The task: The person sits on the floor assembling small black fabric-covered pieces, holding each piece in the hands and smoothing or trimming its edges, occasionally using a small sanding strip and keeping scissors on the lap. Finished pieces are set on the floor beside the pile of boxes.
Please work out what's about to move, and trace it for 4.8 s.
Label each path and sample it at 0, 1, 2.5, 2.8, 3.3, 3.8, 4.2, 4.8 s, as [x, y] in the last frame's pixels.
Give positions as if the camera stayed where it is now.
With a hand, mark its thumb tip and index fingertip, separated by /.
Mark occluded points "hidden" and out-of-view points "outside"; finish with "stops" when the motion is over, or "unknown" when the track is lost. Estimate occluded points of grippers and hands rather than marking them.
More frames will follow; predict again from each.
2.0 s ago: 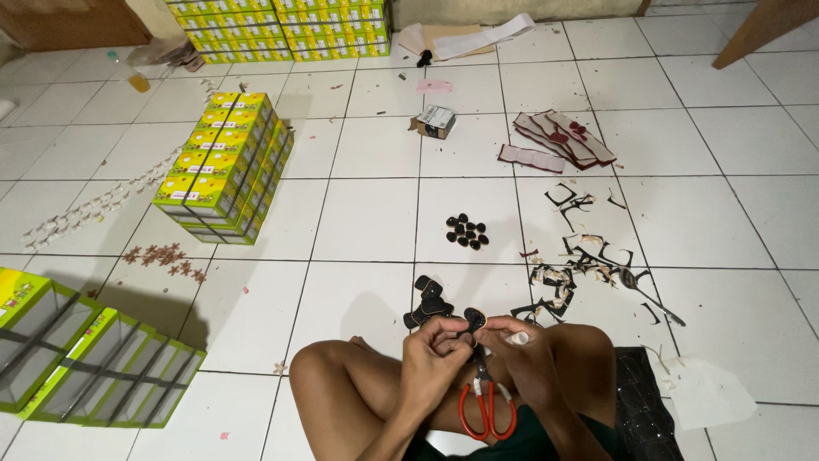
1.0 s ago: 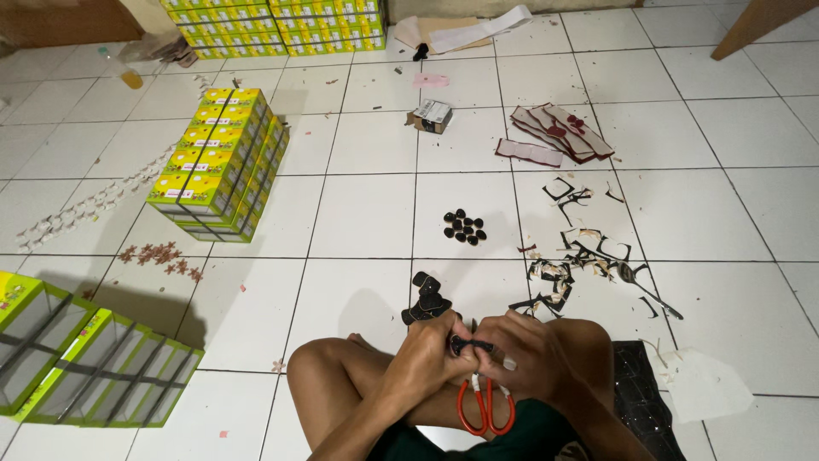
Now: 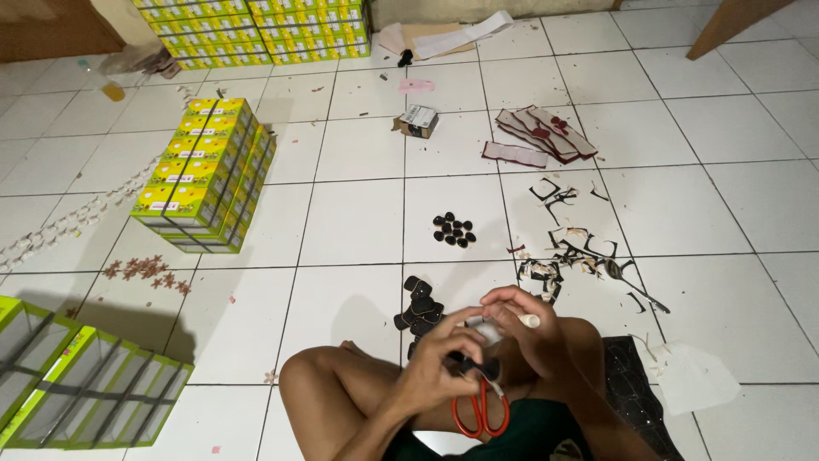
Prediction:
black fabric bow piece: [472, 366] [487, 343] [427, 307] [441, 311] [471, 337] stops
white thread spool: [529, 320] [526, 295] [510, 374] [511, 372] [515, 360] [499, 370] [508, 331] [481, 340]
left hand: [472, 375]/[472, 361] [484, 357]/[485, 345] [421, 306]/[433, 309] [442, 319]/[446, 316] [469, 347]/[465, 332] [463, 342]/[459, 329] [491, 460]/[525, 429] [463, 344]/[459, 298]
right hand: [494, 311]/[485, 306] [494, 293]/[481, 291] [474, 353]/[471, 340] [478, 354]/[474, 341] [488, 358]/[487, 356] [473, 365]/[472, 355] [481, 327]/[490, 338] [476, 352]/[480, 330]

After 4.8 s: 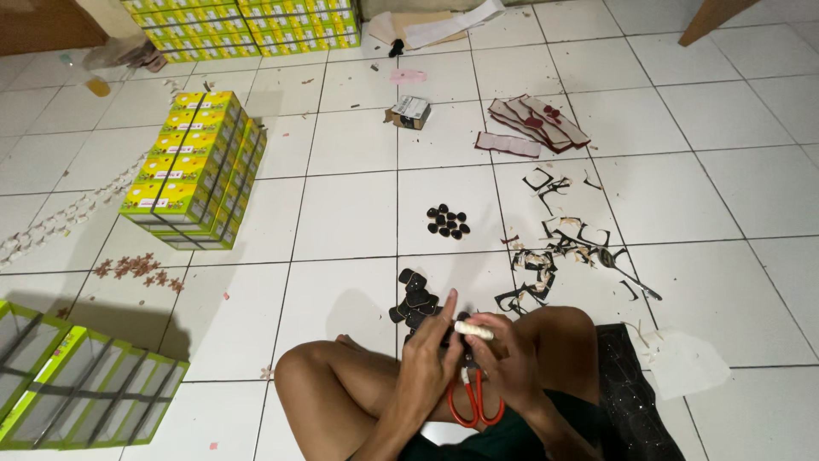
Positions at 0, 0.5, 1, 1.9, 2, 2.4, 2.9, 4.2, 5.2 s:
black fabric bow piece: [458, 325] [461, 338] [442, 308] [435, 307] [441, 308] [443, 311] [432, 299] [451, 321] [462, 192]
white thread spool: [475, 330] [467, 366] [485, 349] [479, 309] [482, 304] [477, 309] [475, 309] [481, 317] [495, 293]
left hand: [457, 334]/[452, 289] [467, 373]/[467, 308] [442, 317]/[426, 323] [438, 315]/[419, 296] [448, 320]/[428, 297] [442, 316]/[441, 307] [421, 309]/[427, 307] [452, 333]/[455, 329] [459, 187]/[461, 190]
right hand: [470, 342]/[474, 321] [469, 380]/[455, 356] [477, 347]/[468, 340] [458, 312]/[454, 296] [455, 307]/[450, 298] [453, 309]/[445, 299] [446, 308]/[442, 301] [457, 316]/[454, 310] [473, 283]/[470, 287]

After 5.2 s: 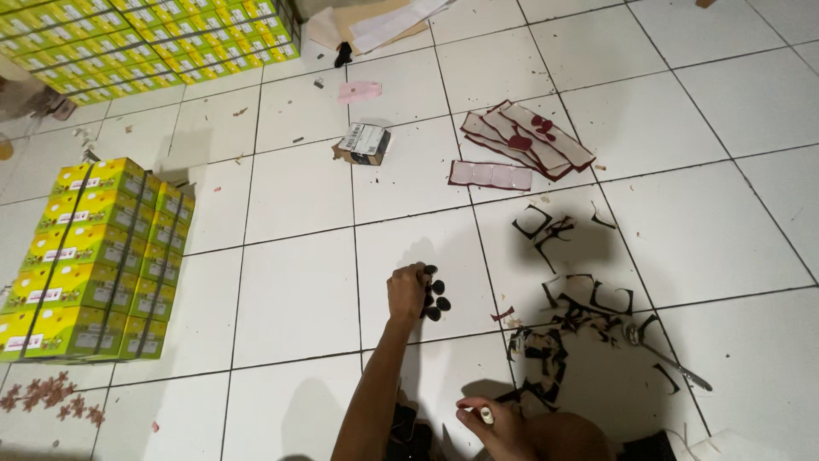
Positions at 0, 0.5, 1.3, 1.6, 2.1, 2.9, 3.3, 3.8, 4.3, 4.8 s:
white thread spool: [486, 414] [481, 424] outside outside outside outside outside outside outside outside
left hand: [423, 265]/[426, 267] [345, 380]/[352, 369] outside outside [414, 450]/[407, 427] outside outside outside outside outside
right hand: [454, 404]/[453, 402] [444, 417]/[447, 407] outside outside outside outside outside outside outside outside

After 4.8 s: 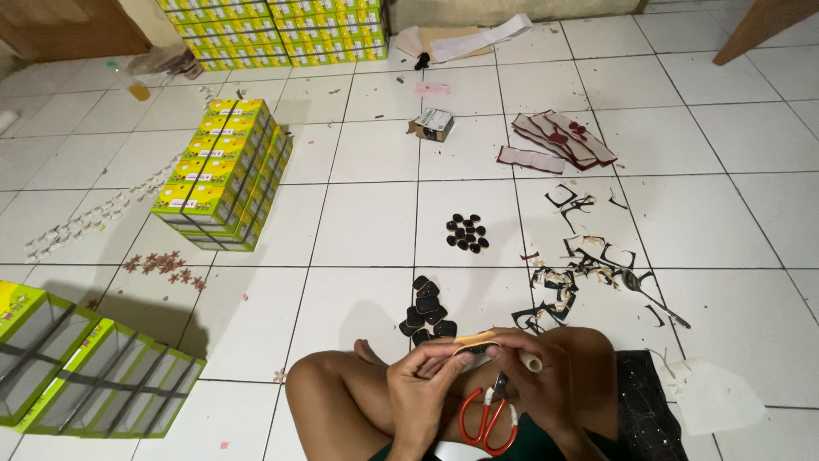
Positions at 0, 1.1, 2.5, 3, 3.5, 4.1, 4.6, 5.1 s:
black fabric piece with tan backing: [475, 343] [464, 349] [446, 335] [448, 335] [455, 338] [475, 331] [470, 345] [474, 348]
white thread spool: [534, 364] [515, 371] [504, 365] [501, 352] [512, 341] [517, 346] [501, 365] [515, 348]
left hand: [464, 357]/[459, 347] [467, 347]/[448, 316] [453, 337]/[444, 332] [455, 338]/[444, 333] [458, 347]/[455, 340] [472, 354]/[469, 343] [464, 354]/[457, 341] [456, 364]/[457, 350]
right hand: [494, 350]/[491, 338] [477, 361]/[479, 353] [474, 348]/[467, 332] [469, 343]/[468, 337] [476, 343]/[471, 334] [484, 341]/[489, 337] [474, 357]/[470, 332] [484, 350]/[476, 331]

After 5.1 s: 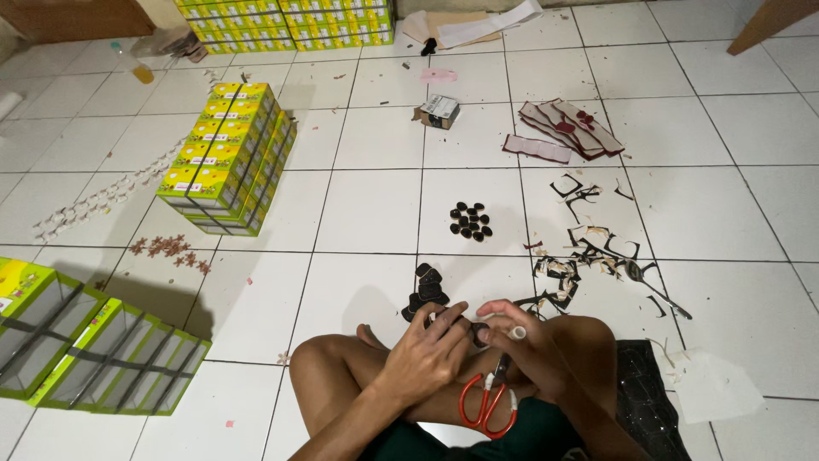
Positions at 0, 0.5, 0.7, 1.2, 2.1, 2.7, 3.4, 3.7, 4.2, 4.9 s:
black fabric piece with tan backing: [476, 333] [477, 319] [469, 321] [465, 323] [460, 322] [470, 322] [468, 341] [468, 346] [479, 347] [511, 371]
white thread spool: [517, 333] [514, 340] [508, 347] [515, 336] [510, 339] [516, 331] [502, 354] [508, 363] [515, 364] [557, 327]
left hand: [458, 347]/[460, 334] [473, 334]/[470, 324] [465, 333]/[462, 327] [469, 336]/[462, 329] [462, 331]/[459, 326] [469, 343]/[467, 330] [463, 348]/[457, 336] [471, 349]/[461, 340] [479, 359]/[469, 335] [509, 375]/[506, 361]
right hand: [486, 335]/[479, 316] [482, 331]/[493, 316] [477, 335]/[483, 316] [479, 330]/[478, 322] [476, 334]/[471, 325] [482, 331]/[479, 323] [476, 357]/[469, 325] [480, 353]/[480, 334] [485, 353]/[487, 336] [525, 309]/[518, 319]

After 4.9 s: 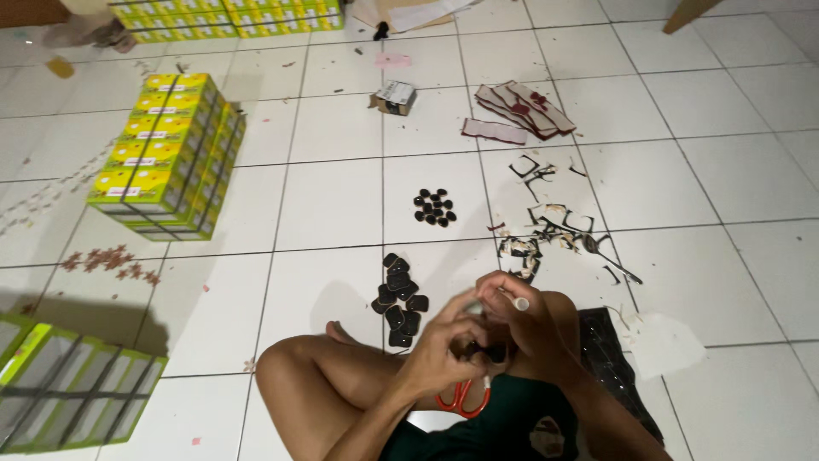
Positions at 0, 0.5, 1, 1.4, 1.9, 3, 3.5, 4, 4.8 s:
black fabric piece with tan backing: [479, 351] [471, 338] [395, 303] [363, 305] [408, 334] [405, 322] [408, 316] [411, 311] [390, 293]
white thread spool: [520, 303] [500, 347] [446, 345] [444, 350] [427, 309] [444, 334] [453, 309] [435, 305] [450, 306]
left hand: [477, 355]/[474, 341] [481, 344]/[476, 322] [386, 308]/[394, 310] [359, 309]/[361, 312] [405, 339]/[403, 327] [405, 327]/[395, 318] [432, 398]/[437, 331] [415, 319]/[406, 273] [393, 292]/[378, 276]
right hand: [489, 289]/[483, 299] [488, 354]/[486, 333] [415, 337]/[414, 328] [412, 343]/[410, 331] [414, 310]/[402, 301] [420, 336]/[414, 324] [436, 308]/[445, 325] [439, 316]/[433, 293] [445, 323]/[431, 318]

